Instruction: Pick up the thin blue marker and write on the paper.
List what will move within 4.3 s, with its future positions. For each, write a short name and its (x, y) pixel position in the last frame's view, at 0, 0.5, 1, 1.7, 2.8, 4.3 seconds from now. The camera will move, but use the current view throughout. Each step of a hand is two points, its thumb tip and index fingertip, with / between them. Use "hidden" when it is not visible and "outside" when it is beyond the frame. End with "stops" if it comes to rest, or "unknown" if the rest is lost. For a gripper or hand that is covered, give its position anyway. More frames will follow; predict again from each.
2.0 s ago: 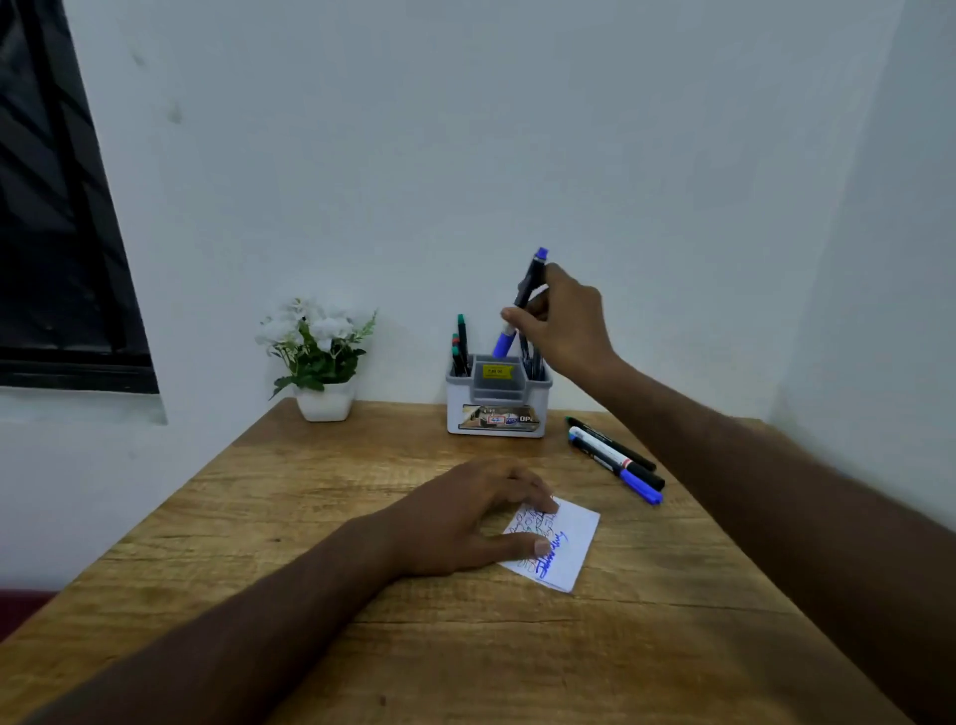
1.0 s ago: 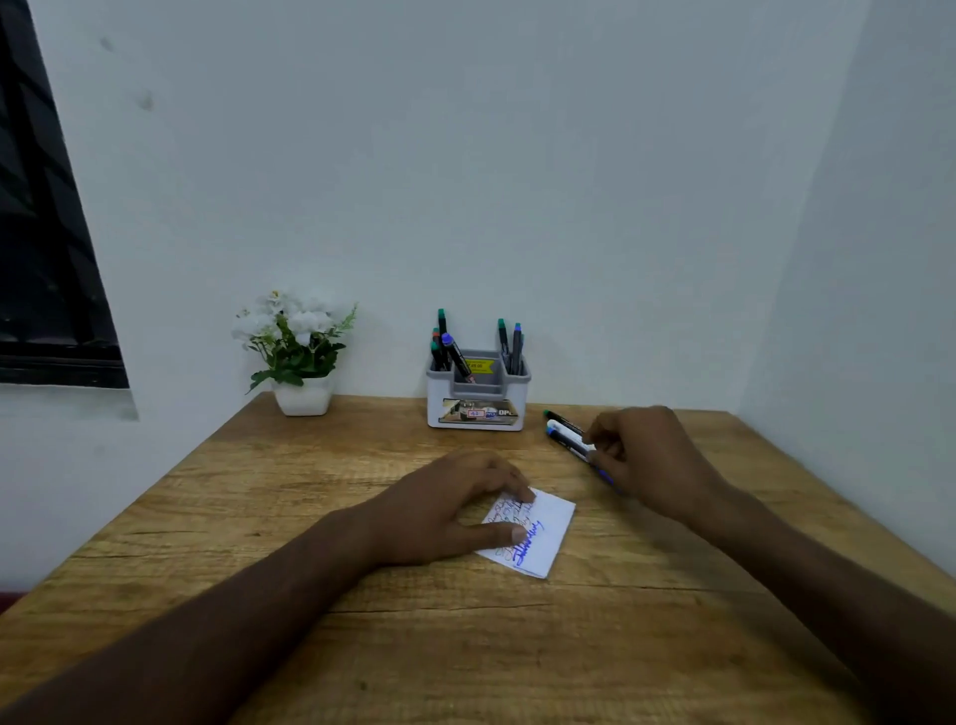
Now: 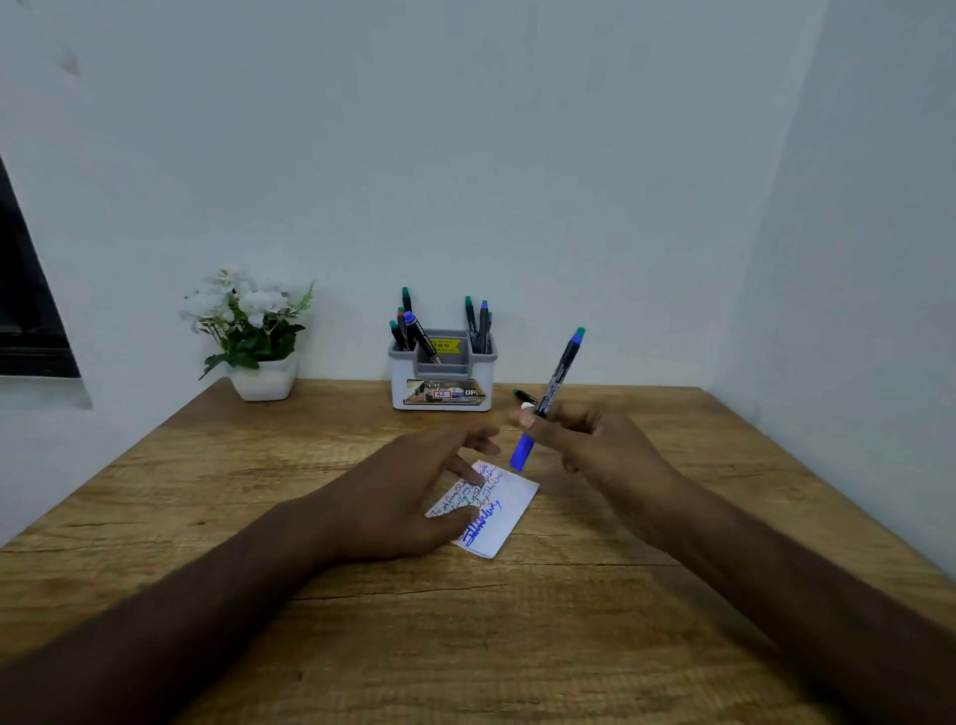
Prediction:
thin blue marker with teal end: (550, 396) (532, 428) (554, 397) (578, 427) (532, 444) (537, 436)
blue marker cap: (523, 451) (480, 457) (473, 451) (463, 455) stops
left hand: (476, 512)/(505, 432) (480, 464)/(471, 491) (474, 457)/(487, 475) (485, 515)/(479, 484) (483, 520)/(466, 486) (483, 522)/(478, 482)
right hand: (523, 415)/(515, 422) (499, 445)/(485, 443) (523, 401)/(507, 413) (533, 471)/(526, 465) (510, 470)/(507, 475) (520, 462)/(516, 462)

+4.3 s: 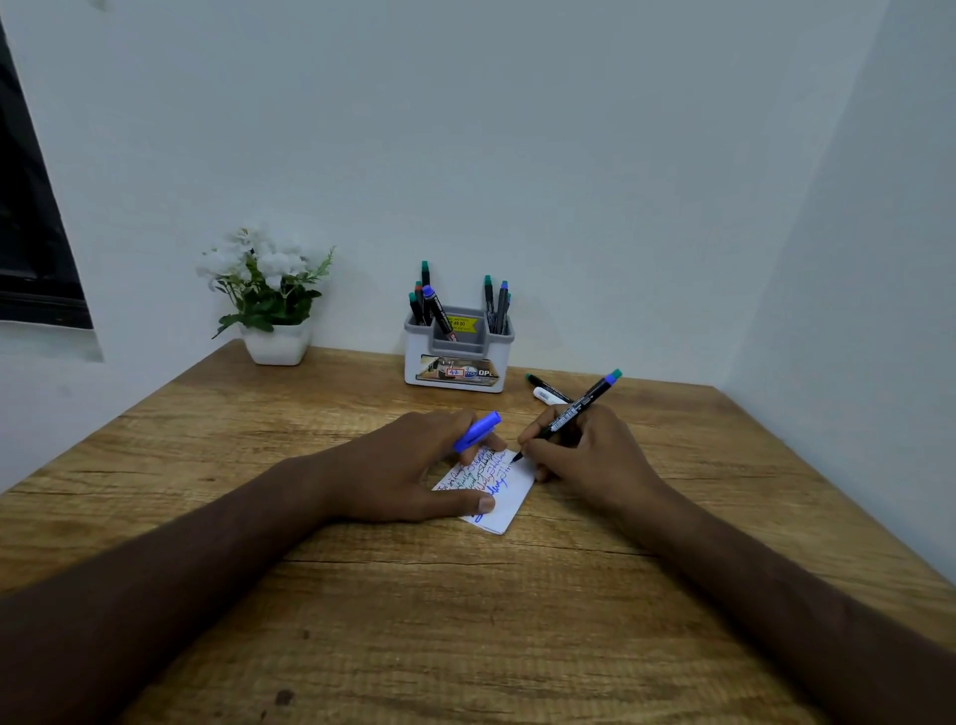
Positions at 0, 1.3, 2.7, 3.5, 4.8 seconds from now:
thin blue marker with teal end: (569, 414) (552, 455) (556, 446) (564, 440) (592, 409)
left hand: (493, 501)/(490, 461) (483, 498)/(478, 452) (480, 499)/(494, 445) (481, 496)/(498, 442) (478, 453)/(481, 462)
right hand: (532, 445)/(528, 445) (506, 485)/(508, 492) (516, 476)/(519, 482) (525, 467)/(524, 477) (556, 414)/(551, 415)

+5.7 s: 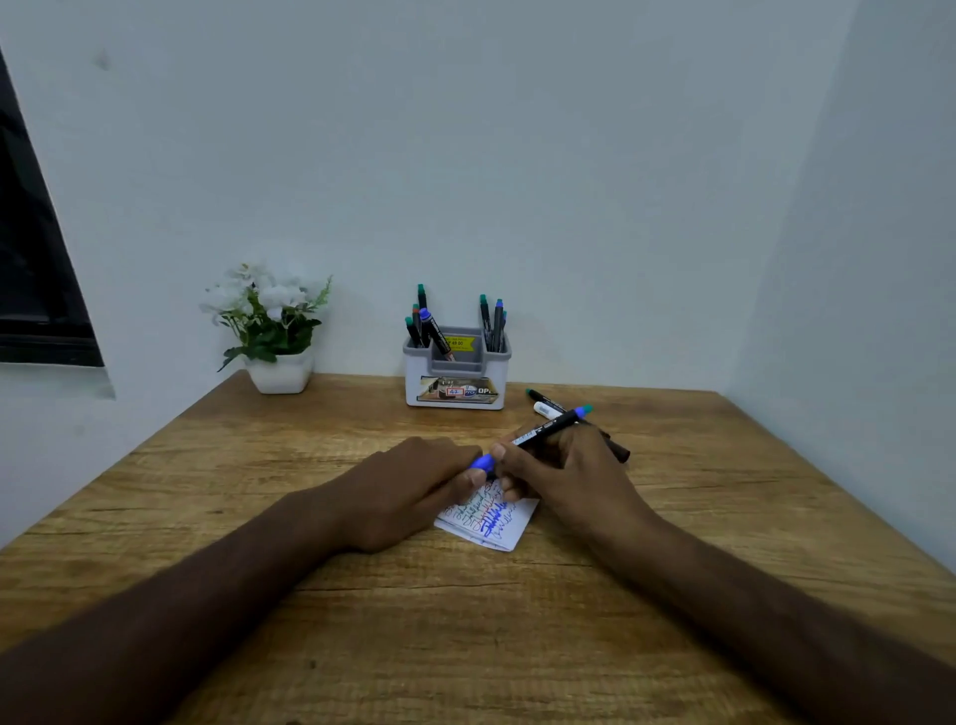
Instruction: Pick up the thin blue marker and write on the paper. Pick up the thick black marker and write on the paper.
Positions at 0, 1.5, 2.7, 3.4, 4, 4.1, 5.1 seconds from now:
thin blue marker with teal end: (533, 437) (493, 326) stops
thick black marker with white barrel: (556, 416) (556, 416) (540, 430) (538, 436) (532, 438) (559, 420) (572, 449)
thick black marker cap: (617, 450) (617, 450) (492, 472) (477, 458) (474, 458) (463, 456) (467, 462)
left hand: (486, 471)/(479, 489) (484, 504)/(499, 470) (510, 489)/(513, 454) (487, 464)/(482, 474) (489, 469)/(483, 471) (483, 463)/(474, 476) (491, 519)/(494, 474)
right hand: (499, 445)/(498, 460) (491, 319)/(497, 298) (524, 427)/(532, 430) (531, 430)/(508, 433) (531, 426)/(508, 442) (561, 393)/(545, 422) (553, 464)/(549, 472)

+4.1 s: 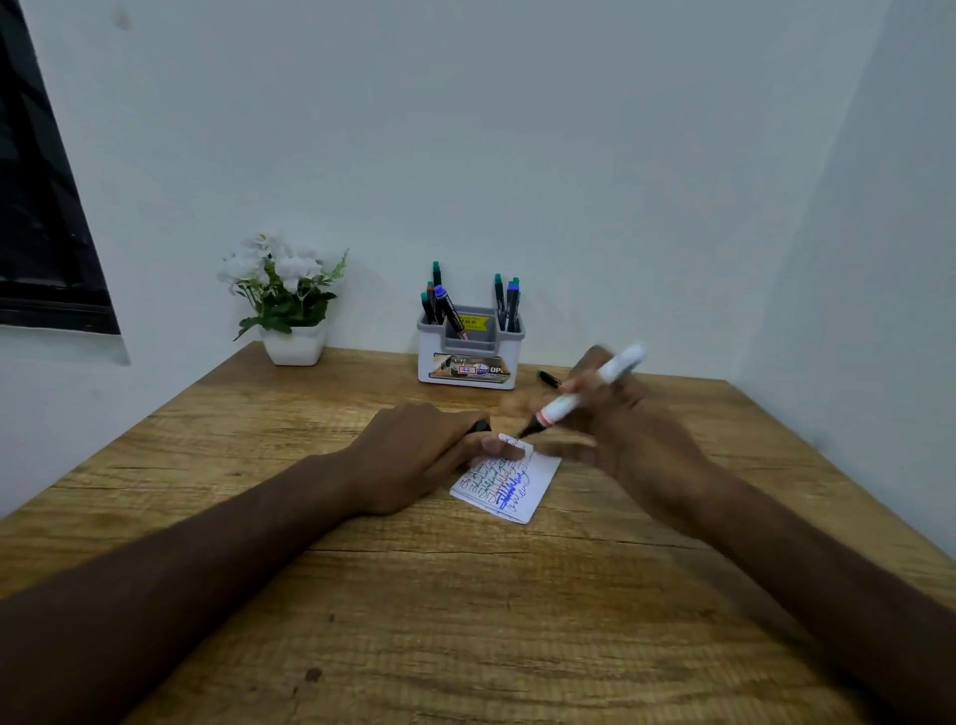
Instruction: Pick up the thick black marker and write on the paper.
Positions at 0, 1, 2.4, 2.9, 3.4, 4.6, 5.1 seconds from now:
thick black marker with white barrel: (583, 390) (589, 424) (590, 422) (592, 421) (594, 419) (586, 453) (582, 449)
left hand: (499, 435)/(487, 449) (504, 491)/(507, 449) (507, 490)/(505, 453) (515, 489)/(525, 452) (511, 488)/(522, 451) (502, 489)/(484, 461) (503, 490)/(483, 466)
right hand: (581, 368)/(563, 396) (566, 441)/(562, 448) (564, 439)/(560, 444) (565, 435)/(561, 445) (568, 433)/(565, 439) (555, 478)/(570, 485) (553, 470)/(556, 478)

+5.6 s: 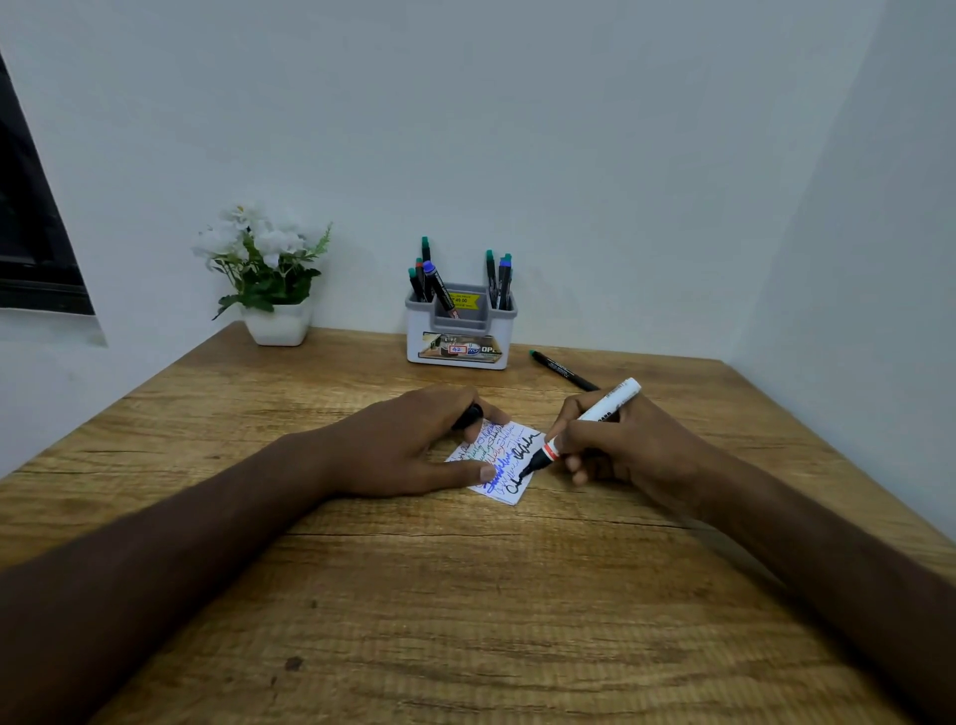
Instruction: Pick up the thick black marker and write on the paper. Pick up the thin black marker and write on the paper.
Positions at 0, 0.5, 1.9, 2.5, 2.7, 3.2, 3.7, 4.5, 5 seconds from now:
thick black marker with white barrel: (583, 425) (590, 419) (561, 397) (554, 387) (553, 370) (534, 165) (461, 258) (464, 292) (464, 292)
thick black marker cap: (468, 416) (467, 416) (480, 431) (484, 419) (482, 416) (488, 275) hidden hidden hidden
thin black marker with teal end: (568, 374) (568, 374) (568, 374) (568, 374) (568, 374) (568, 374) (568, 374) (583, 340) (570, 391)
thin black marker cap: hidden hidden hidden hidden hidden (601, 386) hidden hidden (497, 420)
left hand: (493, 471)/(483, 437) (498, 472)/(508, 442) (490, 448)/(493, 442) (494, 425)/(479, 453) (492, 427)/(472, 453) (494, 474)/(516, 422) (493, 474)/(513, 423) (493, 473)/(517, 416) (505, 428)/(504, 436)
right hand: (552, 447)/(557, 454) (558, 441)/(570, 447) (551, 405)/(542, 398) (529, 393)/(521, 394) (519, 384)/(511, 391) (507, 234)/(535, 179) (467, 273)/(478, 240) (578, 372)/(585, 373) (516, 408)/(505, 399)

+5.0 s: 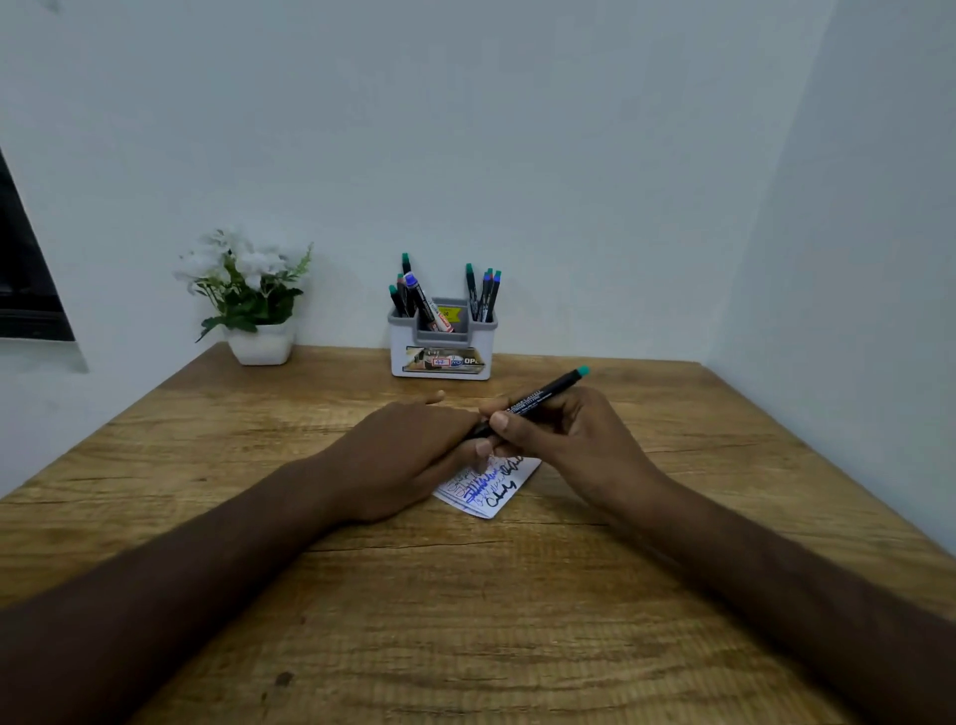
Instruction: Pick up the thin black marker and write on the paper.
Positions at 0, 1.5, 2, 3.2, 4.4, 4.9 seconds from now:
thin black marker with teal end: (526, 405) (540, 421) (540, 424) (539, 415) (543, 407) (572, 388)
thin black marker cap: (478, 431) (449, 420) (448, 420) (446, 420) (447, 420) (456, 419)
small white paper with writing: (487, 478) (455, 466) stops
left hand: (486, 438)/(488, 445) (480, 502)/(455, 451) (481, 502)/(461, 449) (480, 502)/(464, 452) (480, 502)/(465, 447) (460, 430)/(482, 432)
right hand: (497, 418)/(486, 409) (502, 443)/(501, 447) (506, 446)/(506, 452) (517, 438)/(512, 444) (520, 425)/(515, 431) (550, 402)/(549, 391)

